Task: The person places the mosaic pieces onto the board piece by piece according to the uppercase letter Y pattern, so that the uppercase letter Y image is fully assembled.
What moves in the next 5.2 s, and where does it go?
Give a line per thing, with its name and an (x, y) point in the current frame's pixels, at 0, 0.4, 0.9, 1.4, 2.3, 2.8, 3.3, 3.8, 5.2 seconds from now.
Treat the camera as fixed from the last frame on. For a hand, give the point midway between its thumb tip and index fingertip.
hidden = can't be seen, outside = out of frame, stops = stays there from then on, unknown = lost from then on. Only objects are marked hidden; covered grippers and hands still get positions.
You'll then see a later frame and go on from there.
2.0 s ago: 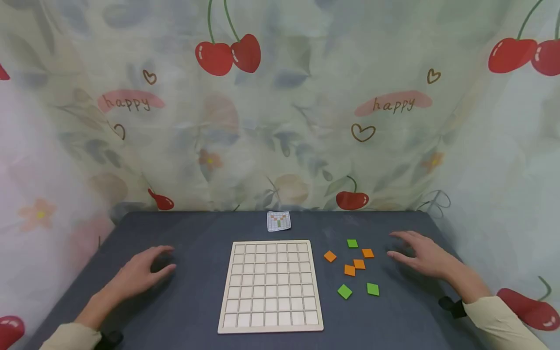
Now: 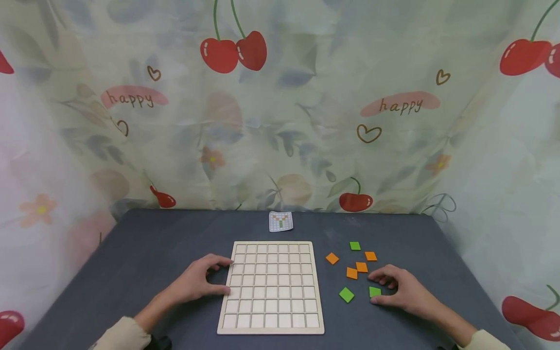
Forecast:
green square mosaic tile: (374, 292) (375, 291) (370, 285) (362, 281) (342, 286) (326, 287) (316, 284) (304, 292) (275, 303)
right hand: (365, 283) (367, 287) (363, 280) (355, 277) (337, 282) (325, 282) (315, 281) (305, 288) (275, 300)

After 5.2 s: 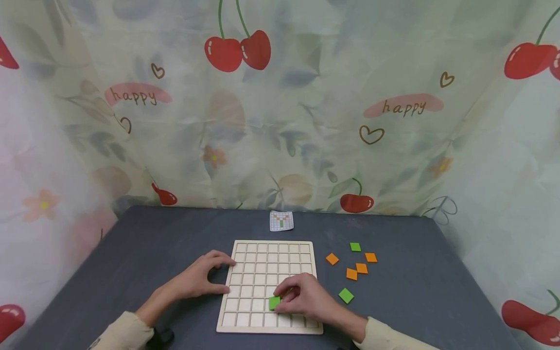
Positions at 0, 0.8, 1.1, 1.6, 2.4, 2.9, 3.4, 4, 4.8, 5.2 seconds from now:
right hand: (274, 299) (272, 301) (270, 300) (269, 300) (271, 300) (286, 291) (312, 286) (338, 285) (342, 290) (342, 291)

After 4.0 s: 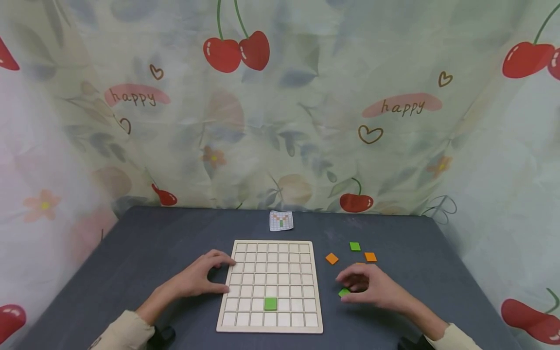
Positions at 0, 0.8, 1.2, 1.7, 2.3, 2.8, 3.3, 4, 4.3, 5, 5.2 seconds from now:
green square mosaic tile: (344, 293) (344, 293) (346, 295) (346, 297) (345, 294) (339, 288) (331, 286) (317, 288) (310, 291) (292, 295) (287, 294)
right hand: (337, 284) (341, 289) (341, 290) (342, 293) (341, 291) (335, 285) (328, 283) (315, 285) (310, 287) (291, 290) (287, 290)

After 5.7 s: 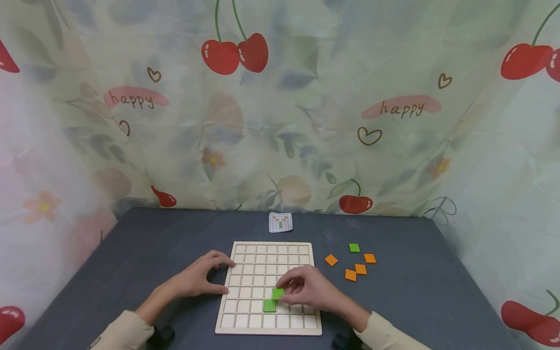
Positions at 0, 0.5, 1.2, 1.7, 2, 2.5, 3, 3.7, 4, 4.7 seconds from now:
right hand: (277, 290) (271, 288) (270, 287) (269, 288) (269, 289) (270, 288) (270, 287) (285, 279) (301, 273) (341, 254)

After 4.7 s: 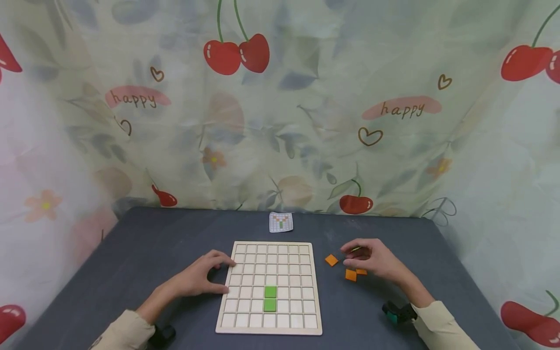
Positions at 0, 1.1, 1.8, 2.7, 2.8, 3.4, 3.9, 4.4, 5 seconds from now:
green square mosaic tile: (354, 247) (354, 247) (355, 248) (355, 248) (355, 247) (356, 247) (358, 243) (356, 247) (335, 262)
right hand: (341, 254) (353, 242) (351, 244) (352, 246) (352, 246) (352, 244) (354, 242) (352, 245) (333, 260)

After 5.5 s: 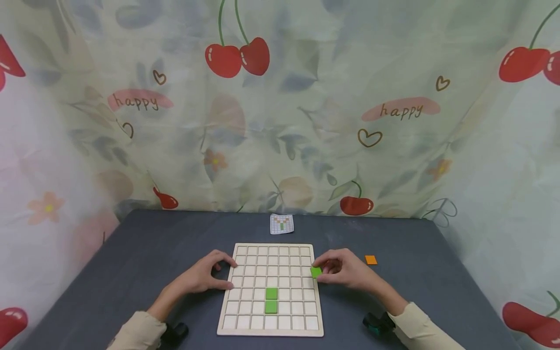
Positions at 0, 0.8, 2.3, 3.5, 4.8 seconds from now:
green square mosaic tile: (316, 271) (304, 284) (276, 280) stops
right hand: (315, 269) (302, 282) (276, 277) (272, 277) (281, 269)

